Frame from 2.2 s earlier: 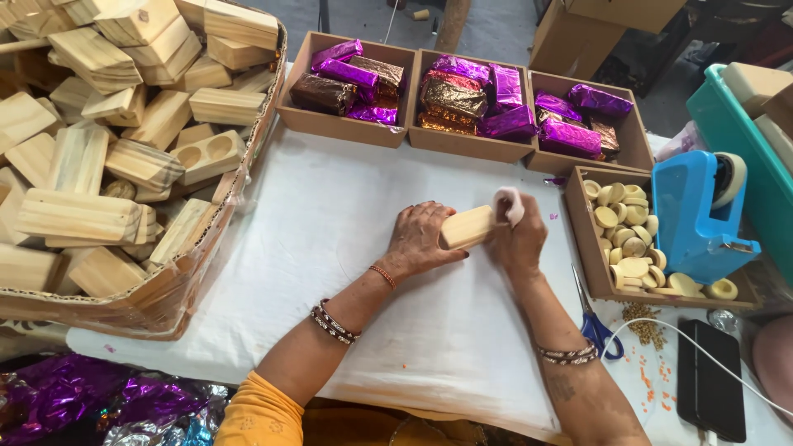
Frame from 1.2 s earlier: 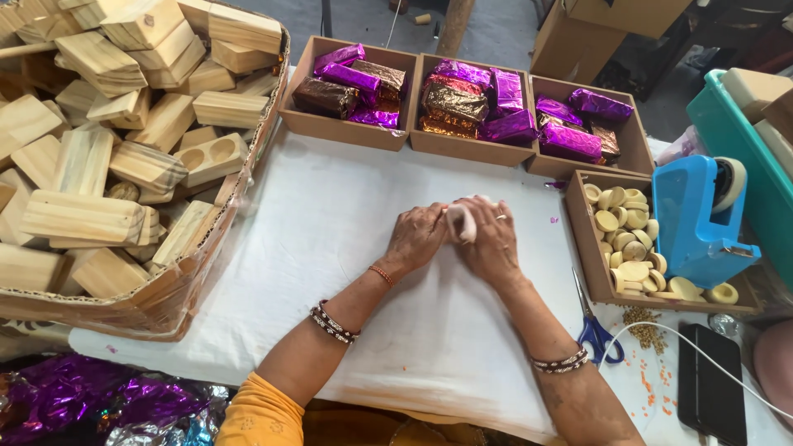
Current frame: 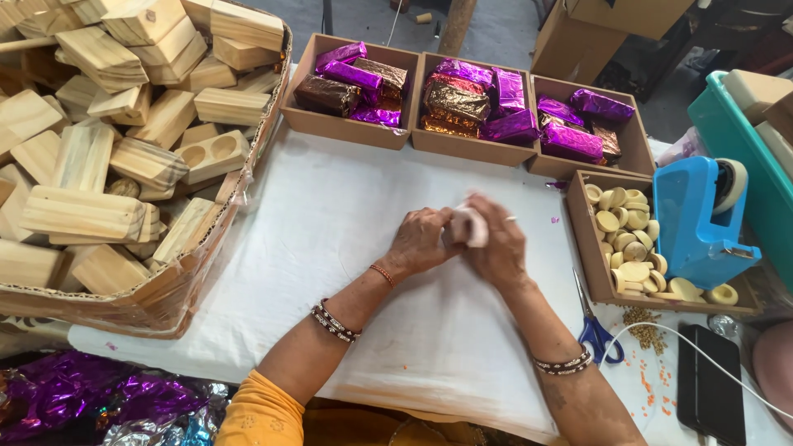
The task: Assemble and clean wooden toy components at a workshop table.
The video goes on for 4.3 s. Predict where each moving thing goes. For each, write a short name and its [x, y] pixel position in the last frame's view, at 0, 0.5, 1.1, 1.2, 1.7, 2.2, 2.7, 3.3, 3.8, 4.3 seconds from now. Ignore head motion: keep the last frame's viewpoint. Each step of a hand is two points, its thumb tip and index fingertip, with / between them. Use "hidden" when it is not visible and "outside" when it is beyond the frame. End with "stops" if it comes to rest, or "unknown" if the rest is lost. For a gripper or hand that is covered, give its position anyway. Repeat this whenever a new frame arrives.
wooden box with swivel lid: [456, 230] [476, 228] [472, 224] [473, 222] [448, 215] [438, 198] [477, 200] [436, 189] [459, 247] [464, 216]
pale pink cloth: [471, 225] [516, 202] [500, 207] [511, 204] [490, 215] [437, 256] [457, 241] [482, 219] [478, 226] [498, 232]
left hand: [464, 242]/[454, 217] [465, 247]/[456, 221] [462, 241]/[456, 218] [464, 239]/[454, 215] [437, 191]/[435, 186] [417, 192]/[456, 201] [453, 217]/[476, 228] [414, 181]/[436, 185] [458, 211]/[474, 211] [455, 207]/[466, 207]
right hand: [464, 228]/[477, 200] [512, 202]/[511, 203] [492, 212]/[496, 203] [504, 203]/[505, 201] [461, 223]/[475, 210] [430, 267]/[428, 228] [454, 233]/[448, 211] [480, 230]/[483, 199] [468, 225]/[473, 201] [514, 202]/[496, 203]

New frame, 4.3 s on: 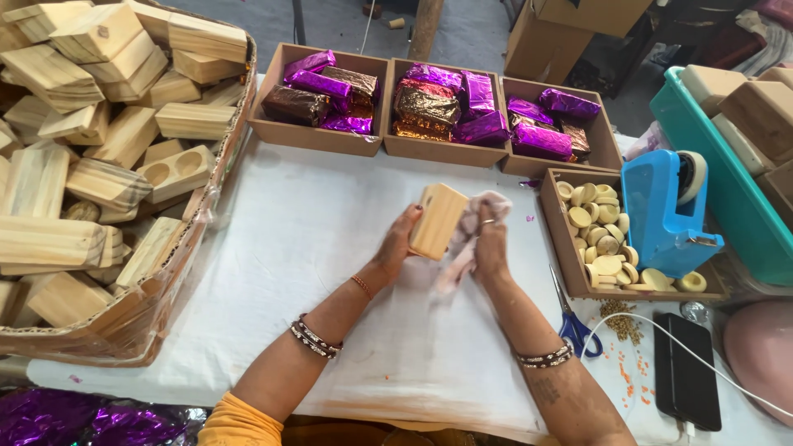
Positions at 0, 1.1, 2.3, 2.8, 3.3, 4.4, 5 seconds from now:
wooden box with swivel lid: [436, 222] [442, 241] [420, 240] [433, 229] [435, 264] [423, 239] [435, 215]
pale pink cloth: [472, 235] [462, 231] [447, 244] [422, 263] [476, 219] [462, 237] [466, 241]
left hand: [427, 213]/[438, 213] [455, 252]/[439, 222] [415, 207]/[422, 205] [413, 209]/[433, 207] [447, 233]/[453, 234] [429, 212]/[428, 208] [429, 224]/[414, 188]
right hand: [485, 205]/[468, 206] [471, 207]/[446, 203] [442, 223]/[439, 209] [413, 260]/[410, 241] [482, 207]/[473, 206] [468, 210]/[459, 206] [464, 223]/[469, 197]

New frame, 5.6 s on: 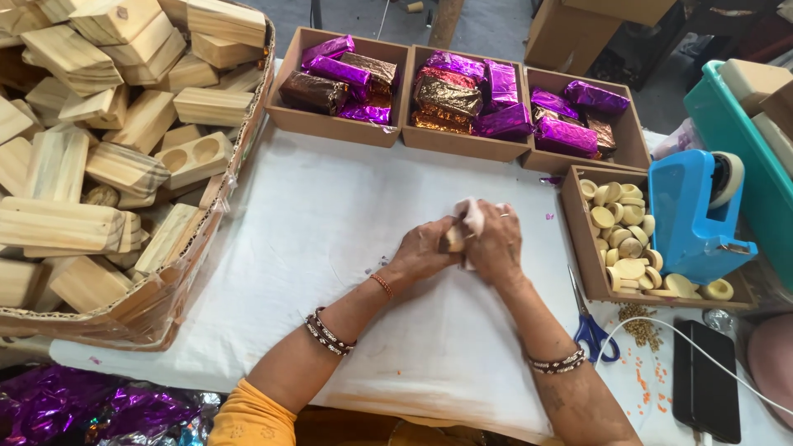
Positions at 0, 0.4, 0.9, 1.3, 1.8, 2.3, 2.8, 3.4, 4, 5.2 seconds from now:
wooden box with swivel lid: [456, 237] [463, 236] [475, 233] [486, 228] [471, 235] [477, 233] [459, 240] [446, 230] [466, 216] [455, 217]
pale pink cloth: [470, 219] [493, 224] [508, 218] [456, 231] [502, 217] [507, 223] [470, 218] [467, 235] [515, 216] [486, 218]
left hand: [461, 258]/[455, 234] [462, 259]/[461, 224] [467, 259]/[463, 225] [459, 259]/[457, 232] [467, 261]/[464, 225] [465, 262]/[463, 226] [462, 261]/[455, 234] [456, 229]/[451, 212] [461, 227]/[450, 211] [451, 235]/[434, 210]
right hand: [467, 226]/[473, 207] [477, 215]/[489, 198] [505, 201]/[505, 206] [450, 248]/[446, 213] [500, 213]/[501, 199] [505, 204]/[501, 204] [468, 223]/[463, 209] [455, 238]/[470, 207] [518, 198]/[509, 198] [473, 229]/[482, 193]

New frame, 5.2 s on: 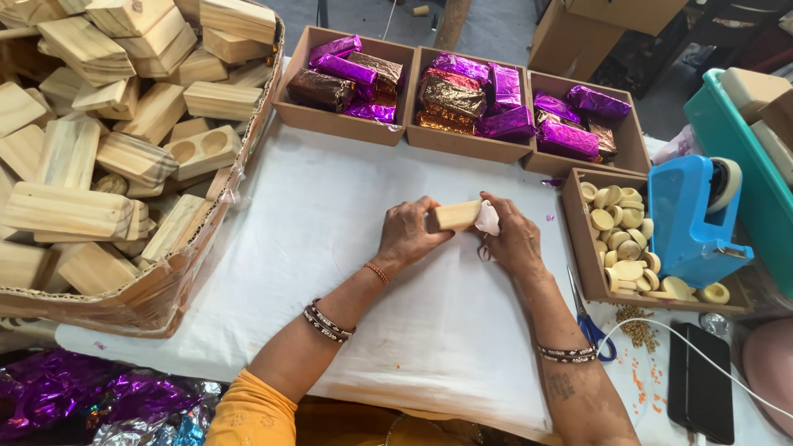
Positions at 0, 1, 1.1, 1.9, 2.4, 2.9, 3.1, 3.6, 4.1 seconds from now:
wooden box with swivel lid: [456, 217] [479, 236] [480, 234] [479, 236] [475, 237] [463, 242] [477, 235] [467, 240] [472, 235]
pale pink cloth: [487, 219] [515, 210] [523, 206] [529, 205] [502, 207] [472, 217] [515, 205] [483, 211] [455, 228]
left hand: [451, 235]/[435, 210] [465, 260]/[457, 237] stops
right hand: [473, 229]/[483, 194] [506, 203]/[506, 202] [517, 201]/[520, 199] [517, 200]/[521, 193] [498, 213]/[505, 203] [474, 225]/[479, 209] [510, 209]/[511, 200] [478, 218]/[489, 204] [461, 231]/[464, 211]

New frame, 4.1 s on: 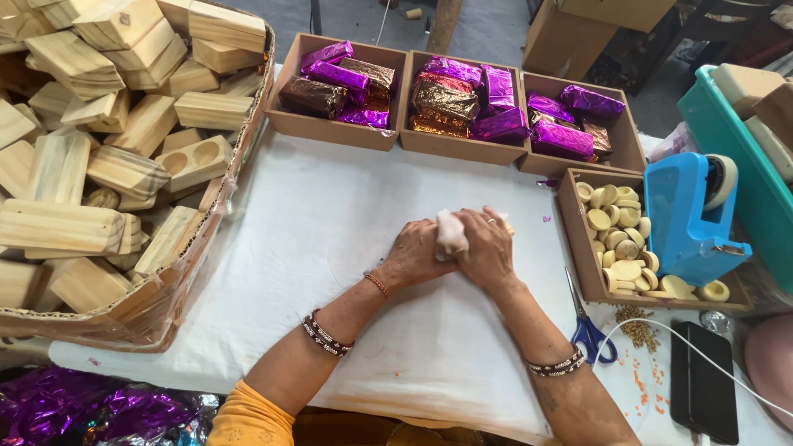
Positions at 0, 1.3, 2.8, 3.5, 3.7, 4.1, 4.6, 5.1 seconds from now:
wooden box with swivel lid: [468, 238] [483, 231] [453, 233] [455, 229] [463, 227] [459, 229] [452, 229] [447, 228]
pale pink cloth: [451, 232] [450, 235] [476, 218] [477, 213] [500, 218] [487, 212] [471, 215] [463, 221]
left hand: [463, 267]/[452, 240] [460, 263]/[450, 242] [456, 231]/[449, 223] [457, 228]/[446, 214] stops
right hand: [457, 234]/[459, 215] [453, 243]/[453, 215] [470, 212]/[475, 206] [472, 218]/[480, 203] [497, 205]/[506, 197] [484, 217]/[490, 201] [472, 222]/[473, 201] [466, 230]/[462, 204]

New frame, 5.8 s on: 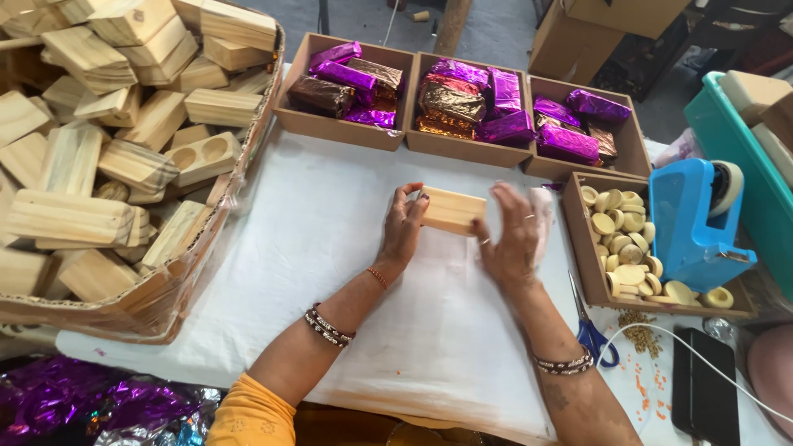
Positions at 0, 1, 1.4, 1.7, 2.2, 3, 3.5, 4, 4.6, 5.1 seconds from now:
wooden box with swivel lid: [451, 211] [452, 217] [458, 208] [446, 203] [447, 205] [458, 219] [430, 197] [379, 177] [392, 180] [394, 181]
pale pink cloth: [540, 217] [557, 240] [557, 240] [557, 240] [557, 240] [557, 240] [537, 254] [551, 243] stops
left hand: [425, 199]/[422, 187] [451, 207]/[446, 181] [446, 203]/[454, 202] [432, 195]/[435, 193] [435, 197]/[437, 193] [452, 209]/[451, 202] [411, 189]/[411, 184] [361, 176]/[360, 172] [378, 178]/[369, 171] [381, 180]/[373, 170]
right hand: [477, 216]/[498, 188] [443, 248]/[478, 194] [510, 204]/[534, 181] [559, 213]/[597, 194] [565, 216]/[595, 213] [506, 211]/[500, 201] [535, 213]/[532, 201] [463, 241]/[469, 218] [442, 191]/[448, 167] [435, 185]/[444, 176]

